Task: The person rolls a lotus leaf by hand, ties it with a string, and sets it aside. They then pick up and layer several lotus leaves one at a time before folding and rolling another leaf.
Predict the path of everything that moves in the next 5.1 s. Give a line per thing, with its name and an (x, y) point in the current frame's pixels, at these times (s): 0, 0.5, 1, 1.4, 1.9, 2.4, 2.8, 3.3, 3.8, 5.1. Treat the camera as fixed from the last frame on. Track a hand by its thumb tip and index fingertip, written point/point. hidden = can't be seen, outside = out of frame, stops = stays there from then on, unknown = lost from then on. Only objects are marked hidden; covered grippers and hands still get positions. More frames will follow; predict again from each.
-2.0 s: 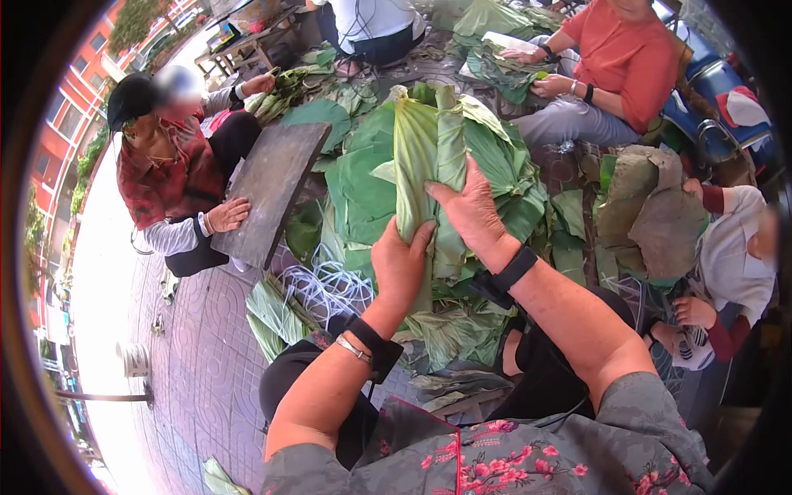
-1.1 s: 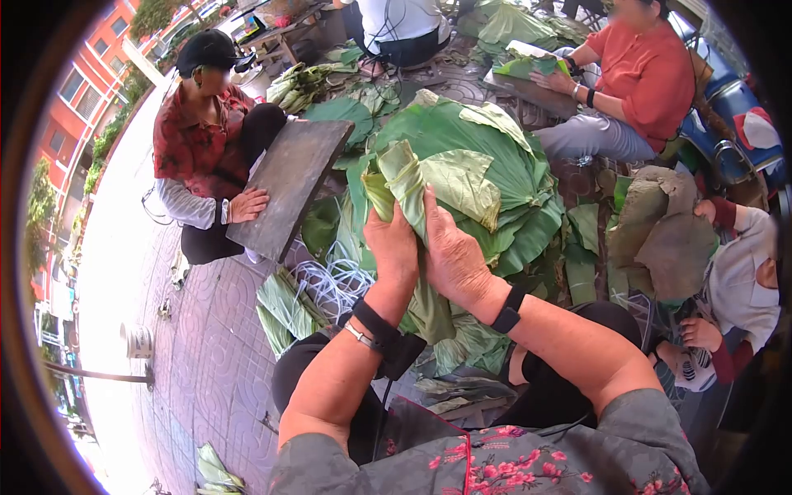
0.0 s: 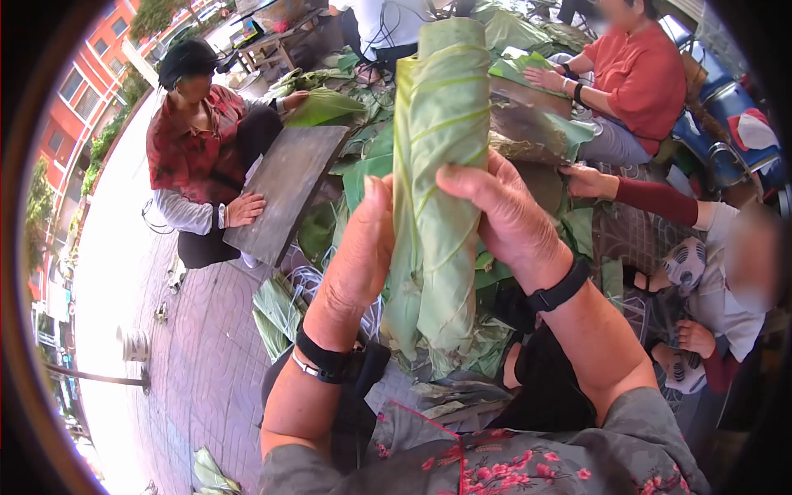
rolled green lotus leaf: (439, 186) (457, 190) (474, 186) (483, 191) (492, 191) (497, 201) (466, 200) (475, 190) (483, 202) (462, 201)
left hand: (368, 167)/(433, 164) (462, 230)/(463, 217) (469, 217)/(480, 216) (484, 255)/(469, 234) (482, 259)/(471, 230) (480, 275)/(472, 256) (470, 235)/(463, 221) (466, 244)/(455, 221) (476, 248)/(470, 230) (463, 235)/(450, 211)
right hand: (449, 171)/(428, 151) (458, 161)/(449, 154) (469, 155)/(468, 142) (489, 148)/(480, 136) (498, 145)/(491, 130) (510, 138)/(507, 125) (474, 160)/(465, 143) (487, 171)/(458, 139) (506, 150)/(479, 128) (456, 164)/(452, 154)

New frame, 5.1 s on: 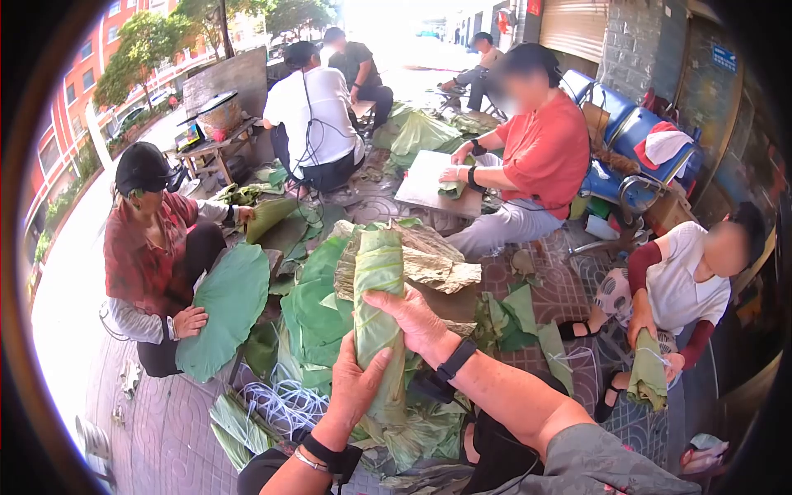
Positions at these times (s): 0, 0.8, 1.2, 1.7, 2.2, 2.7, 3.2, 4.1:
rolled green lotus leaf: (379, 322) (345, 357) (329, 340) (382, 338) (389, 338) (379, 343) (378, 348) (245, 350)
left hand: (384, 348)/(372, 330) (316, 327)/(356, 325) (325, 333)/(330, 321) (390, 370)/(378, 336) (388, 373)/(380, 347) (389, 373)/(391, 351) (388, 374)/(392, 362) (235, 336)/(237, 325)
right hand: (369, 294)/(366, 284) (354, 393)/(328, 379) (374, 352)/(354, 322) (385, 300)/(380, 285) (402, 364)/(364, 302) (384, 312)/(366, 295) (370, 315)/(367, 304) (349, 424)/(343, 416)

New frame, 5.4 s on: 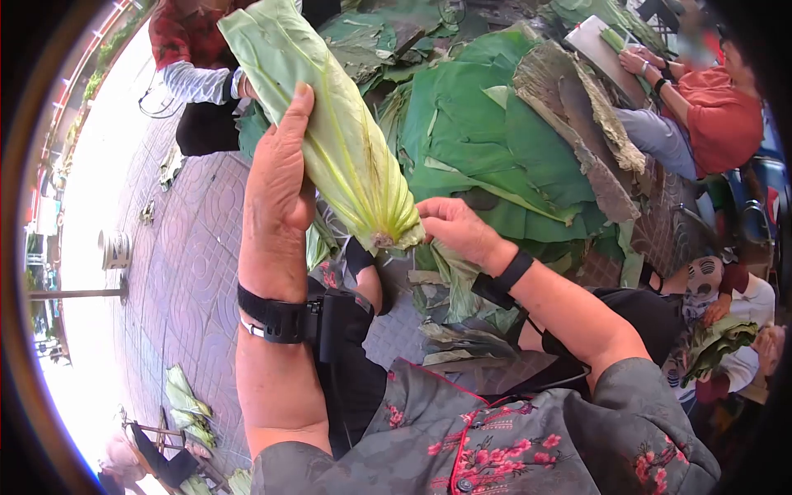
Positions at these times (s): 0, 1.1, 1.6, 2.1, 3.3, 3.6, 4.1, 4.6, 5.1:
rolled green lotus leaf: (328, 130) (508, 139) (439, 112) (482, 124) (515, 157) stops
white plastic string: hidden (595, 172) (615, 103) (577, 105) (485, 141) (492, 164) (511, 174) stops
left hand: (304, 86)/(326, 93) (512, 81)/(532, 107) (437, 56)/(471, 85) (480, 91)/(497, 109) (515, 178)/(492, 202) (491, 189)/(473, 189) (524, 130)/(528, 140) (504, 186)/(506, 187) (510, 168)/(502, 185)
right hand: (417, 225)/(403, 218) (623, 155)/(603, 124) (645, 111)/(630, 97) (561, 132)/(541, 149) (517, 162)/(514, 163) (509, 172)/(511, 172) (511, 176)/(504, 171) (514, 180)/(507, 176) (522, 175)/(523, 171)

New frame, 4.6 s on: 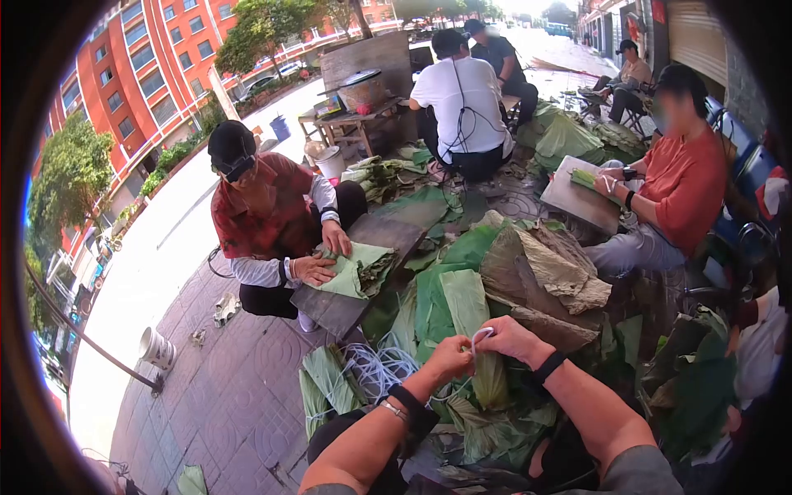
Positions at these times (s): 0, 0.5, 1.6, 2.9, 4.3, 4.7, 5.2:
rolled green lotus leaf: (476, 332) (476, 332) (476, 332) (470, 315) (507, 328) stops
white plastic string: (476, 338) (474, 341) (464, 350) (468, 322) (462, 322) (467, 339) (478, 331)
left hand: (472, 353)/(475, 353) (475, 340)/(472, 352) (450, 333)/(451, 335) (466, 324)/(468, 326) (451, 315)/(464, 324) (479, 339)/(475, 315) (478, 330)/(481, 326)
right hand: (475, 348)/(472, 346) (478, 344)/(479, 341) (477, 356)/(477, 354) (469, 327)/(470, 325) (480, 320)/(478, 325) (483, 326)/(483, 323) (485, 324)/(484, 317)

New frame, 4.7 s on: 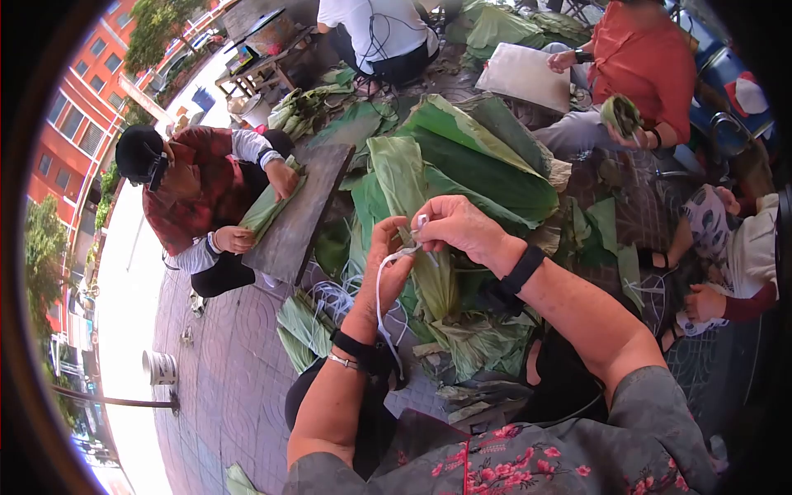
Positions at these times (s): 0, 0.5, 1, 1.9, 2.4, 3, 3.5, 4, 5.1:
rolled green lotus leaf: (415, 223) (415, 223) (415, 223) (415, 223) (415, 223) (415, 223) (377, 228) (372, 214) (371, 242)
white plastic string: (403, 251) (415, 240) (419, 251) (415, 248) (417, 251) (407, 247) (392, 236) (396, 223) (393, 265)
left hand: (418, 248)/(407, 221) (414, 238)/(418, 233) (417, 246)/(421, 245) (409, 245)/(414, 237) (406, 245)/(410, 242) (394, 241)/(396, 239) (372, 229)/(373, 227) (383, 220)/(393, 219) (336, 202)/(349, 196)
right hand: (418, 233)/(417, 228) (418, 229)/(415, 221) (424, 240)/(424, 236) (419, 239)/(415, 235) (419, 242)/(418, 239) (424, 242)/(427, 241) (414, 232)/(421, 215) (402, 237)/(409, 206) (389, 278)/(391, 252)

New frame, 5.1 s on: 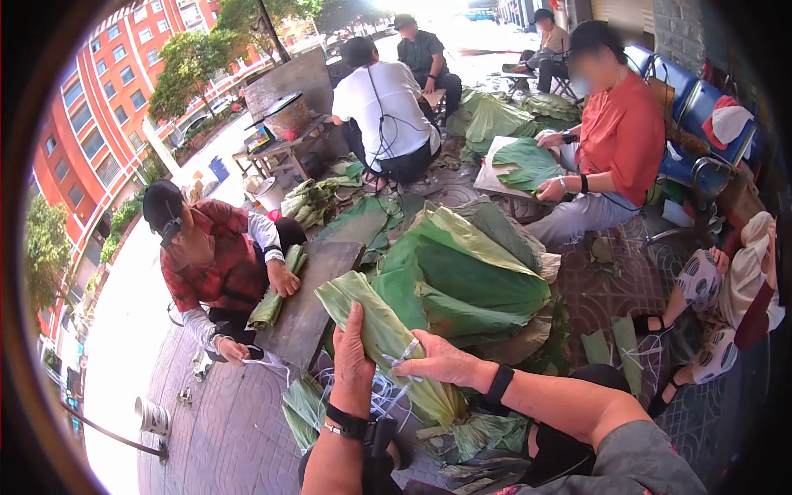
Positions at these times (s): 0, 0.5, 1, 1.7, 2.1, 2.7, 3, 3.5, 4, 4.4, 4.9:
rolled green lotus leaf: (391, 349) (386, 351) (387, 357) (373, 342) (380, 323) (406, 289) (423, 291) (420, 300) (422, 301) (419, 304) (425, 307)
white plastic string: (401, 359) (396, 364) (401, 371) (390, 353) (400, 336) (410, 297) (426, 304) (428, 315) stops
left hand: (353, 305)/(364, 299) (340, 301)/(361, 295) (354, 305)/(359, 299) (365, 313)/(369, 306) (382, 316)/(395, 310) (434, 342)/(425, 321) (445, 349)/(440, 330) (425, 327)/(419, 319) (414, 324)/(419, 319) (410, 322)/(422, 322) (404, 318)/(417, 328)
right hand: (398, 370)/(399, 348) (395, 367)/(399, 348) (398, 364)/(393, 358) (393, 368)/(390, 356) (399, 346)/(397, 340) (426, 290)/(418, 296) (429, 291)/(424, 289) (431, 302)/(426, 294) stops

